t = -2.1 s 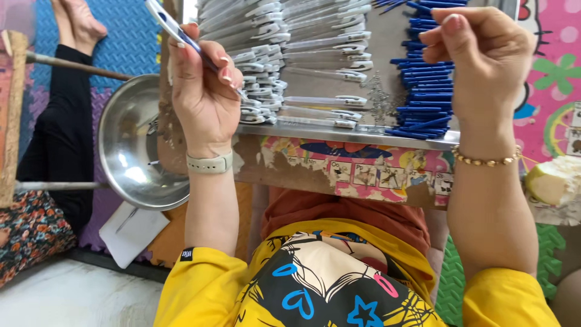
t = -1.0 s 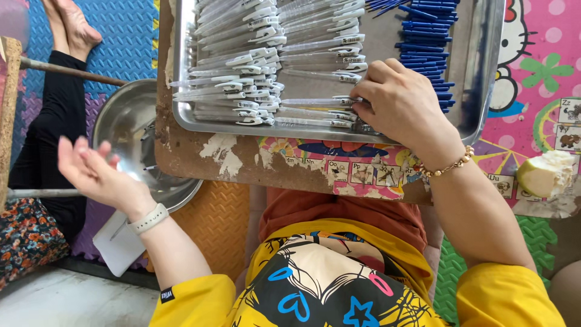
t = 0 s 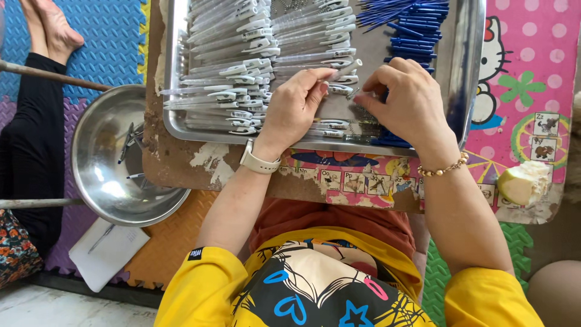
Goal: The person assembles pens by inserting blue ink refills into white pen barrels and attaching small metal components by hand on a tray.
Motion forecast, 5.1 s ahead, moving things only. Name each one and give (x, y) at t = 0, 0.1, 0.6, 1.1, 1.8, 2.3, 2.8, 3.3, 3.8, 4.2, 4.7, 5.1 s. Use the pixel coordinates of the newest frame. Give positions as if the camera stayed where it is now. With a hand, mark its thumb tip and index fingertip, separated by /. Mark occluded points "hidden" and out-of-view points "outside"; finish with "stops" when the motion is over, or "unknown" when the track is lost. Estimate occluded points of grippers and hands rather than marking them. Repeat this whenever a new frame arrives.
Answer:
white pen barrel: (330, 76) (329, 76) (330, 79) (343, 90) (340, 86) (332, 79) (331, 80) (329, 76) (332, 82) (339, 88) stops
thin blue ink refill: hidden hidden hidden hidden hidden hidden hidden (389, 52) (392, 65) (378, 75) stops
left hand: (326, 83)/(334, 72) (327, 84)/(335, 72) (328, 85)/(336, 73) (337, 96)/(347, 83) (332, 95)/(346, 78) (330, 88)/(338, 73) (328, 87)/(337, 71) (326, 85)/(336, 71) (330, 88)/(342, 75) (335, 94)/(348, 79) stops
right hand: (358, 95)/(369, 90) (354, 104)/(370, 93) (373, 88)/(379, 90) (387, 62)/(395, 57) (382, 61)/(393, 60) outside outside (405, 53)/(400, 47) (408, 56)/(401, 54) (393, 58)/(387, 62) (411, 80)/(410, 73) (398, 95)/(402, 85)

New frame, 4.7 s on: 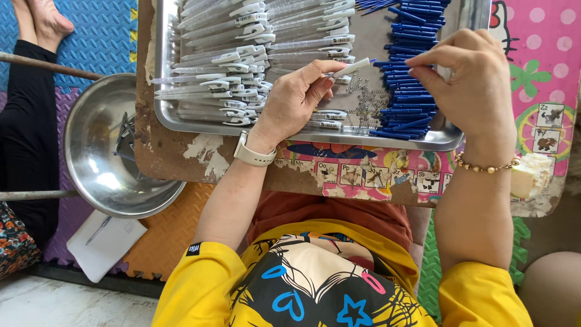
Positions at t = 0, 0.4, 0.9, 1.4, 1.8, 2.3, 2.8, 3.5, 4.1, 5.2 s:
white pen barrel: (335, 74) (336, 76) (336, 77) (337, 79) (337, 81) (336, 74) (335, 76) (334, 77) (336, 79) (329, 89)
short blue pen tube: hidden hidden (387, 67) (386, 66) (380, 70) (384, 56) (378, 61) (373, 62) hidden hidden
left hand: (332, 81)/(344, 65) (331, 80)/(345, 67) (333, 84)/(345, 67) (334, 84)/(347, 70) (335, 86)/(348, 74) (332, 84)/(344, 66) (332, 85)/(345, 67) (332, 84)/(345, 67) (333, 87)/(347, 67) (324, 94)/(334, 89)
right hand: (412, 66)/(411, 58) (398, 83)/(403, 72) (392, 70)/(386, 65) (398, 64)/(386, 60) (388, 66)/(376, 62) (398, 51)/(400, 46) (385, 54)/(387, 54) (380, 54)/(385, 57) (372, 62)/(369, 57) (360, 82)/(362, 61)

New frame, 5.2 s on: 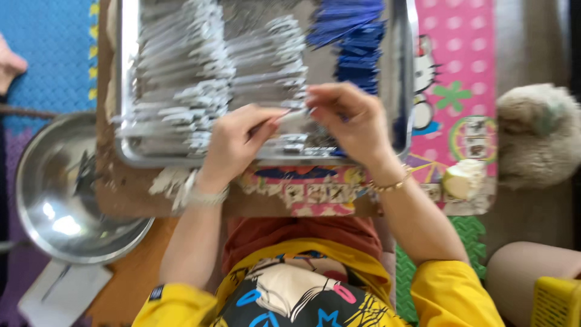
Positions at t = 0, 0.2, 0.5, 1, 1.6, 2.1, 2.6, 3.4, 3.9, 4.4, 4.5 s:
partly eaten green fruit: (464, 179) (464, 179) (464, 179) (464, 179) (469, 196) (440, 250) (400, 322) (464, 177) (461, 181) stops
white pen barrel: (283, 116) (182, 150) (52, 194) hidden hidden hidden hidden hidden hidden hidden hidden
left hand: (280, 121)/(288, 116) (171, 148)/(175, 142) (73, 213)/(76, 210) (60, 195)/(62, 198) (171, 158)/(170, 147) (179, 152)/(179, 142) (183, 151)/(181, 138) (185, 150)/(186, 140) (180, 153)/(183, 143) (180, 127)/(181, 115) (196, 125)/(193, 115)
right hand: (310, 109)/(310, 91) (321, 121)/(317, 110) (412, 182)/(406, 178) (456, 190)/(489, 173) (449, 208)/(487, 196) unknown

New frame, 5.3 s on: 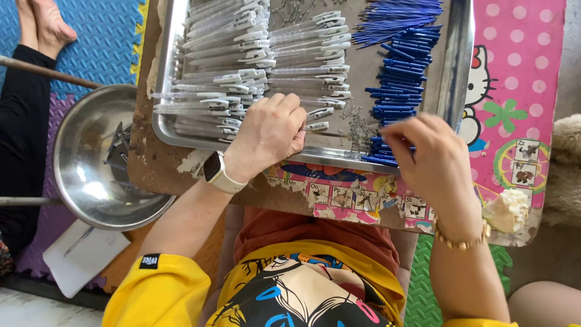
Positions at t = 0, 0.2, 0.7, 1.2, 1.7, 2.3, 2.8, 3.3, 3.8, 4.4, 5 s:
white pen barrel: (308, 116) (317, 116) (319, 100) (321, 94) (321, 95) (321, 95) (320, 97) (319, 96) (318, 95) (316, 98) (314, 97)
left hand: (296, 126)/(292, 127) (313, 117)/(307, 113) (325, 102)/(328, 93) (324, 100)/(329, 84) (322, 103)/(328, 87) (321, 103)/(328, 87) (322, 104)/(326, 89) (322, 104)/(324, 89) stops
right hand: (387, 136)/(386, 137) (370, 103)/(374, 103) (355, 121)/(361, 118) (362, 102)/(359, 90) (365, 96)/(361, 89) (353, 107)/(354, 106) (367, 76)/(368, 75) (349, 85)/(355, 83) (390, 76)/(389, 74) (393, 13)/(397, 3) (404, 8)/(406, 7)

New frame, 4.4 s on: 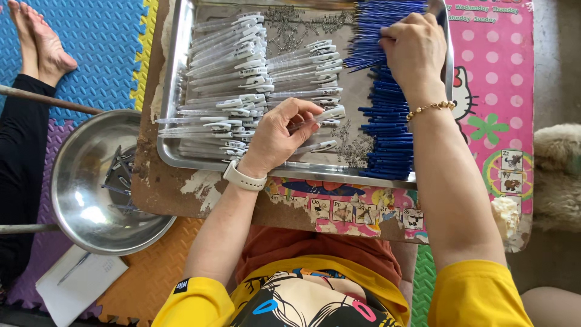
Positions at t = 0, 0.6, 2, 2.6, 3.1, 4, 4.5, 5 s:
thin blue ink refill: hidden hidden (361, 103) (357, 104) (353, 106) (346, 109) (347, 108) hidden
short blue pen tube: hidden hidden hidden hidden hidden (369, 108) (361, 98) (354, 104)
right hand: (380, 40)/(383, 31) (390, 36)/(391, 36) (367, 100)/(366, 99) (367, 106)/(364, 106) (361, 110)/(343, 101) (368, 110)/(371, 104) (362, 103)/(358, 94) (360, 103)/(353, 98)

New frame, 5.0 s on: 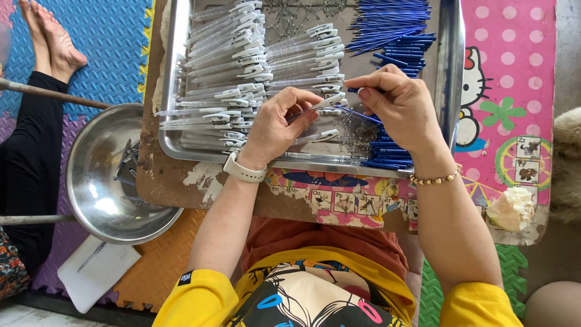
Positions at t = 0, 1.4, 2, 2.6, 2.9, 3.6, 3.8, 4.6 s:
white pen barrel: (314, 107) (314, 108) (319, 105) (317, 104) (318, 104) (319, 99) (319, 105) (166, 120)
left hand: (323, 110)/(322, 97) (317, 113)/(320, 102) (321, 112)/(325, 99) (318, 112)/(323, 101) (318, 112)/(324, 101) (317, 109)/(322, 98) (316, 110)/(326, 107) (175, 139)/(181, 116)
right hand: (362, 89)/(355, 83) (354, 85)/(355, 89) (355, 84)/(348, 85) (349, 86)/(343, 85) (349, 86)/(344, 87) (351, 80)/(350, 86) (348, 87)/(346, 90) (357, 84)/(349, 89)

